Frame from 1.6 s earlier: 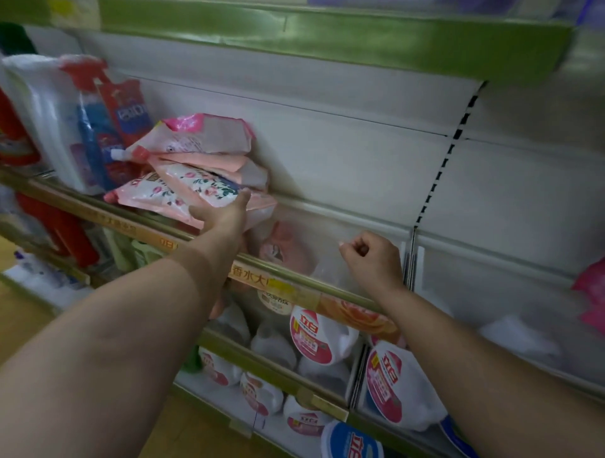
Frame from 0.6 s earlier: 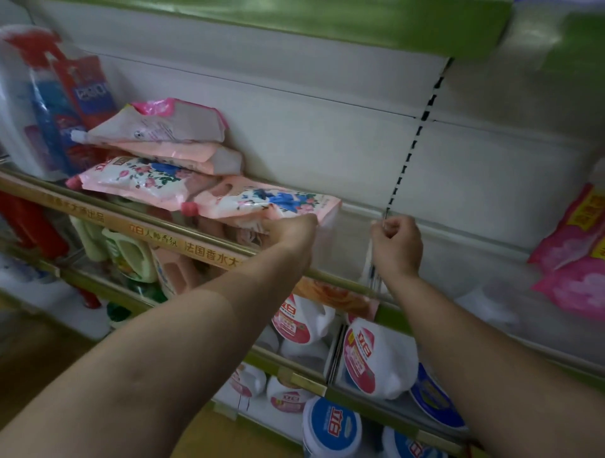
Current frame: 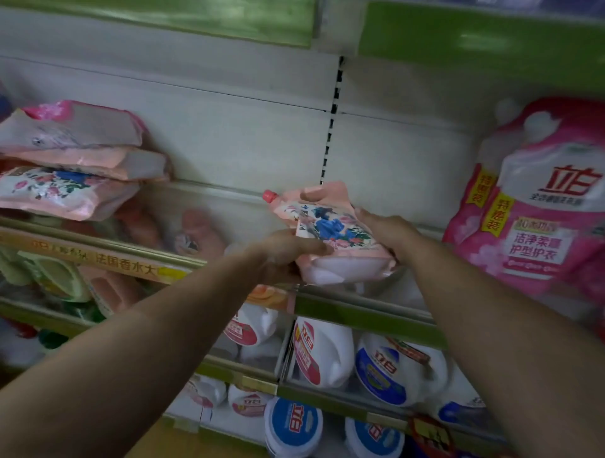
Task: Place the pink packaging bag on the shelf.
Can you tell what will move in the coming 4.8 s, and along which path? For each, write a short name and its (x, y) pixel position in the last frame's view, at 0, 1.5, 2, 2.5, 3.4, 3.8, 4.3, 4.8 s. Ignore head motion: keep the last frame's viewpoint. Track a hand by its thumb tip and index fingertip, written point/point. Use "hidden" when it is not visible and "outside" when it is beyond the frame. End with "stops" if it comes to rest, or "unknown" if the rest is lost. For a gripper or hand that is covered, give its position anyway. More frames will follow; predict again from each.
pale pink floral detergent pouch: (329, 234) (371, 174) (369, 175) (381, 172) (382, 164) (383, 162) (380, 171) (380, 171)
left hand: (332, 256)/(331, 248) (346, 214)/(331, 190) (328, 248)/(318, 209) (340, 227)/(330, 198) (335, 222)/(331, 205) (335, 220)/(319, 200) (224, 195)/(224, 193) (98, 128)/(104, 153)
right hand: (353, 205)/(361, 230) (388, 202)/(402, 183) (375, 243)/(385, 214) (399, 228)/(402, 206) (396, 224)/(405, 215) (385, 222)/(402, 217) (287, 233)/(290, 233) (225, 238)/(233, 237)

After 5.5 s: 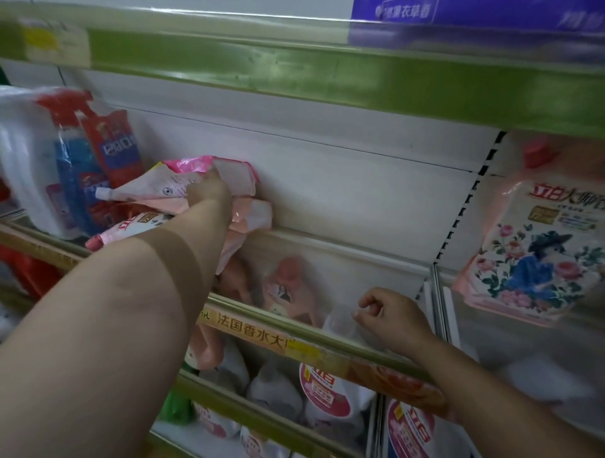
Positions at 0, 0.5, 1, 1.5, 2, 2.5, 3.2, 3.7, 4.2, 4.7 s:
hot pink and white detergent pouch: (189, 179) (186, 181) (187, 187) (230, 201) (302, 229) (337, 268) (330, 280) (368, 266) (500, 265) (593, 280)
left hand: (207, 161)/(201, 178) (200, 162)/(212, 188) (226, 187)/(223, 193) (271, 214)/(267, 219) (298, 231)/(307, 232) (348, 289)/(359, 299) (326, 273)/(310, 272) (361, 279)/(336, 247) (467, 301)/(460, 243) (538, 292)/(528, 252)
right hand: (353, 309)/(359, 306) (352, 309)/(359, 306) (350, 307)/(356, 304) (347, 298)/(356, 297) (362, 270)/(358, 266) (426, 258)/(417, 262) (329, 251)/(345, 260) (407, 233)/(400, 257) (550, 258)/(523, 275) outside

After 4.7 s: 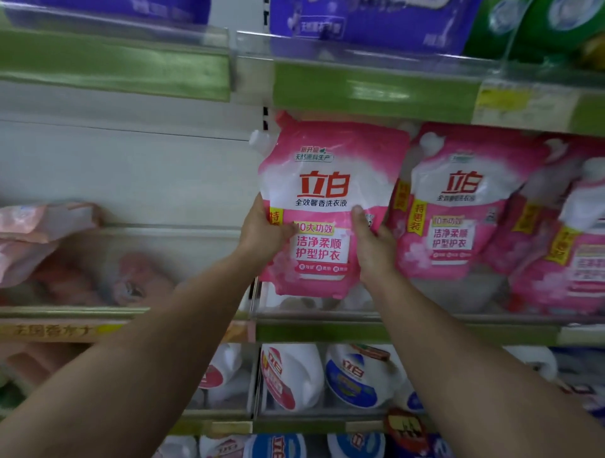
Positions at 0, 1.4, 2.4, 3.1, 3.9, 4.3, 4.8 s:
hot pink and white detergent pouch: (324, 208) (396, 214) (468, 216) (471, 220) (471, 221) (477, 224) (477, 224)
left hand: (295, 225)/(286, 197) (354, 228)/(354, 237) (452, 271)/(408, 241) (441, 252)/(407, 244) (442, 257)/(423, 249) (448, 262)/(429, 257) (403, 260)/(390, 263)
right hand: (350, 208)/(346, 214) (414, 234)/(413, 244) (492, 229)/(480, 241) (498, 231)/(486, 246) (503, 236)/(501, 247) (503, 234)/(507, 251) (456, 243)/(459, 247)

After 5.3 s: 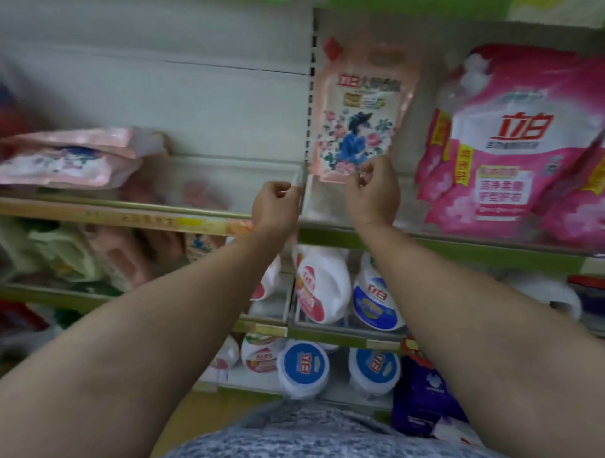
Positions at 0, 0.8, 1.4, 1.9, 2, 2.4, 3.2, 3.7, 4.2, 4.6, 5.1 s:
pale pink floral detergent pouch: (95, 141) (95, 141) (95, 141) (74, 132) (73, 134) (81, 136) (132, 141) (128, 140) (122, 131) (148, 94) (217, 110)
left hand: (296, 182)/(292, 186) (143, 183)/(143, 184) (96, 163)/(96, 170) (72, 138)/(73, 142) (71, 138)/(71, 143) (77, 145)/(84, 152) (125, 138)/(126, 142) (115, 144)/(125, 148) (136, 154)/(150, 165) (148, 134)/(155, 141) (200, 148)/(197, 146)
right hand: (357, 175)/(360, 172) (192, 170)/(198, 165) (132, 157)/(145, 150) (92, 138)/(114, 110) (90, 143)/(111, 111) (106, 147)/(118, 129) (166, 153)/(168, 137) (144, 155)/(140, 136) (150, 131)/(156, 131) (193, 102)/(187, 112) (258, 121)/(244, 139)

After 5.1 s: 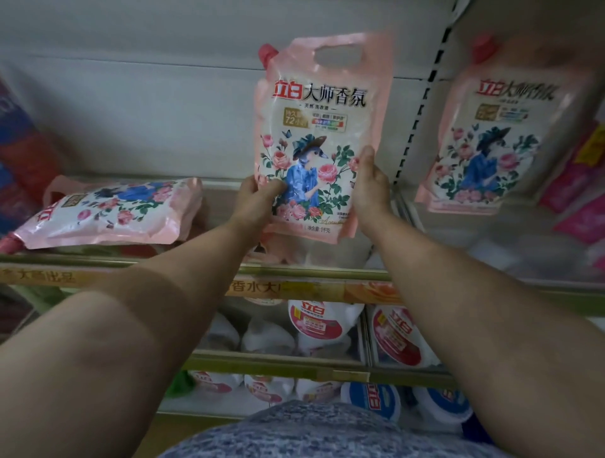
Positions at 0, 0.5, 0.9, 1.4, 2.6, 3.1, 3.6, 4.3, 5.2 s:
pale pink floral detergent pouch: (317, 137) (321, 136) (376, 135) (499, 141) (504, 135) (514, 134) (515, 147) stops
pale pink floral detergent pouch: (113, 212) (113, 212) (113, 212) (113, 212) (113, 212) (113, 212) (113, 212) (113, 212) (127, 204)
left hand: (285, 185)/(274, 180) (291, 180)/(276, 184) (355, 178)/(326, 190) (478, 191)/(439, 184) (490, 204)/(445, 180) (492, 205)/(447, 184) (416, 189)/(417, 191) (271, 200)/(280, 203) (112, 209)/(103, 214)
right hand: (366, 148)/(340, 169) (363, 162)/(355, 179) (429, 169)/(411, 174) (558, 177)/(530, 184) (557, 168)/(547, 186) (533, 174)/(542, 172) (444, 189)/(441, 190) (287, 201)/(287, 204) (129, 223)/(137, 196)

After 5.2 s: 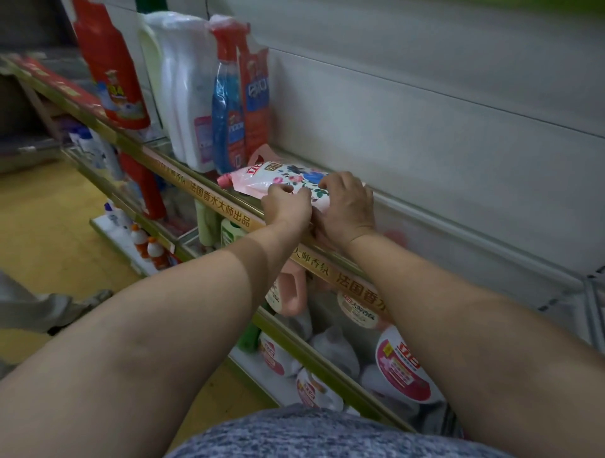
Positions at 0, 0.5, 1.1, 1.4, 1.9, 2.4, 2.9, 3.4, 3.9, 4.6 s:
pale pink floral detergent pouch: (288, 181) (302, 184) (320, 189) (340, 186) (443, 193) (486, 207) (508, 205) (542, 222) outside outside
left hand: (302, 185)/(291, 186) (296, 180)/(276, 192) (345, 185)/(338, 192) (363, 201)/(357, 193) (451, 216)/(446, 198) (527, 219)/(494, 233) (510, 233)/(512, 251) (539, 239)/(530, 234) outside outside
right hand: (309, 201)/(322, 182) (296, 211)/(303, 183) (348, 193)/(348, 187) (397, 182)/(400, 191) (496, 211)/(495, 224) (585, 248)/(581, 267) outside outside outside outside

